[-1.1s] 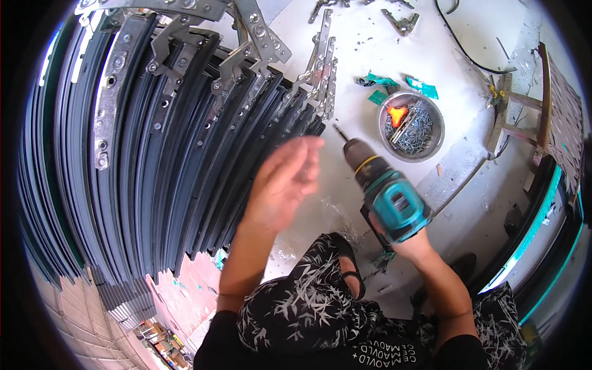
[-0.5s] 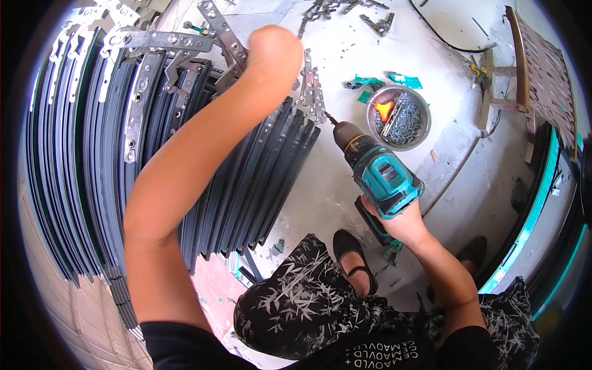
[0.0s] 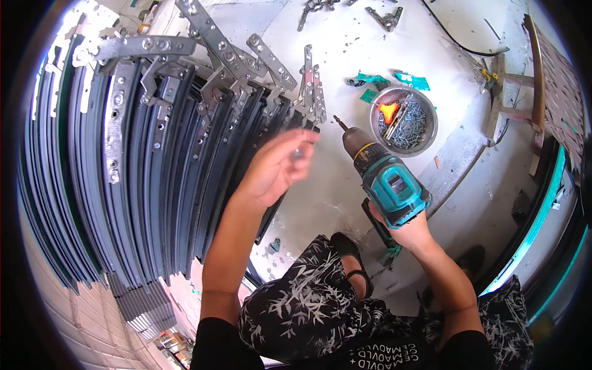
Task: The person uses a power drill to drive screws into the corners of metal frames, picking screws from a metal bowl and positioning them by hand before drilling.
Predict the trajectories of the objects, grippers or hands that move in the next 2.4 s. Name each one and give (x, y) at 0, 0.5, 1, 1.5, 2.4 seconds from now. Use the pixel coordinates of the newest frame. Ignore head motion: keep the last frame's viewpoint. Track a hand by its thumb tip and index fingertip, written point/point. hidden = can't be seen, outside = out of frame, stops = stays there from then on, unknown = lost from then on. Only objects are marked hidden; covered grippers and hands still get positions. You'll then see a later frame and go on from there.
teal cordless drill: (387, 183) (378, 198) (362, 210) (359, 215) (357, 189)
small screw: (298, 153) (297, 157) (293, 160) (288, 165) (290, 132)
left hand: (302, 136)/(319, 132) (291, 152)/(304, 145) (285, 160)/(295, 157) (279, 159)/(284, 161) (288, 149)/(298, 154)
right hand: (372, 205)/(373, 191) (366, 219)/(367, 199) (353, 235)/(352, 208) (350, 242)/(347, 207) (346, 214)/(346, 196)

